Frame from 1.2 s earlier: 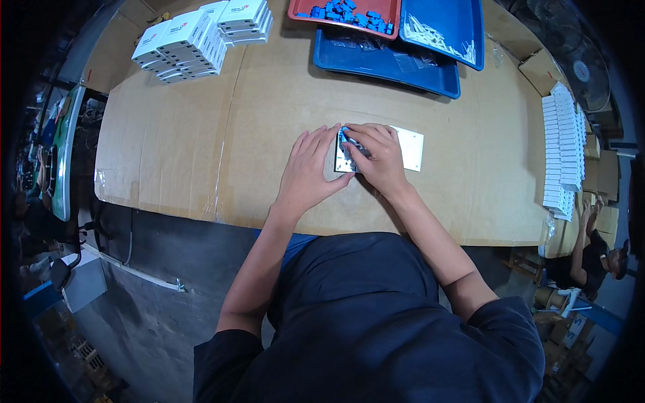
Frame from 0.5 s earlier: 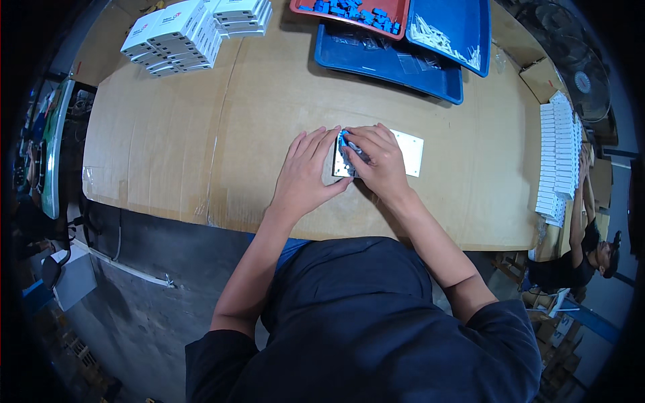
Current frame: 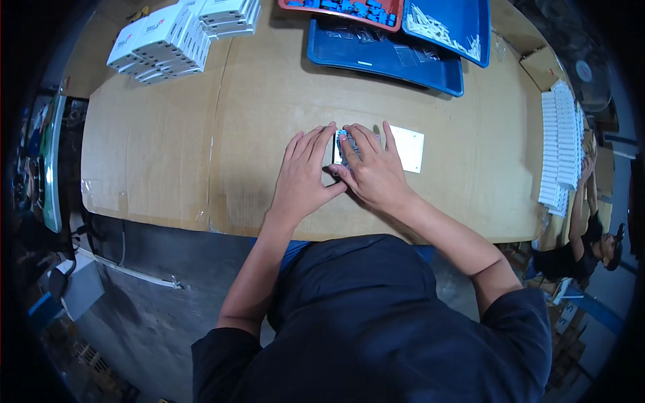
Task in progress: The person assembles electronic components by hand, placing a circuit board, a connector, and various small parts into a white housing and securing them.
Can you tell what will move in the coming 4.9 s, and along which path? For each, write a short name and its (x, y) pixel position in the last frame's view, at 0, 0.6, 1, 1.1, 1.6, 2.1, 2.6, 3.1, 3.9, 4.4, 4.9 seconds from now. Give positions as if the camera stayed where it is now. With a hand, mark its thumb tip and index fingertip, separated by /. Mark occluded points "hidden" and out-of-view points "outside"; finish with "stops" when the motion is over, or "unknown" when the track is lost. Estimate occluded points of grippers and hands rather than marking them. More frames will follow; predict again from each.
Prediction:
white housing base with blue connector: (349, 151) (337, 141) (312, 159) (302, 165) (322, 181) (362, 193) (358, 197) (358, 196) (358, 196) (356, 211) (382, 201)
white square lid with logo: (406, 149) (401, 154) (382, 173) (382, 176) (437, 155) (390, 170) (369, 188) (367, 187) (364, 184) (371, 218) (388, 220)
small clear bag of screws: (349, 149) (333, 144) (310, 156) (300, 165) (319, 179) (360, 192) (356, 194) (356, 192) (356, 192) hidden hidden
left hand: (343, 180)/(336, 128) (335, 167)/(319, 120) (294, 161)/(297, 128) (274, 159)/(303, 135) (297, 163)/(340, 159) (339, 166)/(379, 170) (337, 168)/(372, 168) (338, 166)/(371, 166) (339, 165)/(369, 167) (347, 178)/(373, 172) (375, 209)/(376, 179)
right hand: (334, 167)/(346, 138) (404, 177)/(405, 154) (395, 169)/(393, 158) (384, 177)/(388, 153) (474, 156)/(428, 122) (401, 176)/(376, 145) (369, 193)/(352, 168) (367, 185)/(348, 173) (361, 187)/(344, 172) (366, 237)/(358, 189) (404, 205)/(396, 173)

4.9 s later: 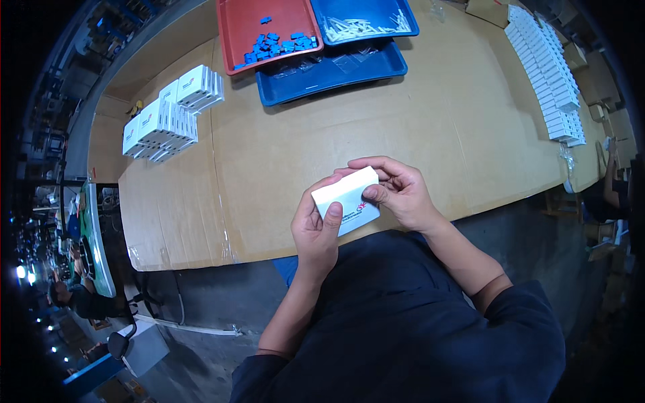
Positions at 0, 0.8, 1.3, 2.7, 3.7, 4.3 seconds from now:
white housing base with blue connector: (345, 192) (345, 170) (341, 177) (346, 198) (346, 199) (342, 180)
white square lid with logo: (350, 207) (341, 184) (343, 192) (349, 208) (349, 208) (341, 194)
left hand: (337, 201)/(336, 176) (300, 185)/(295, 163) (331, 194)/(321, 173) (345, 215)/(333, 193) (342, 215)/(333, 196) (335, 201)/(322, 180)
right hand: (364, 189)/(352, 165) (357, 191)/(356, 163) (358, 190)/(352, 162) (360, 210)/(357, 187) (358, 212)/(355, 188) (361, 192)/(356, 167)

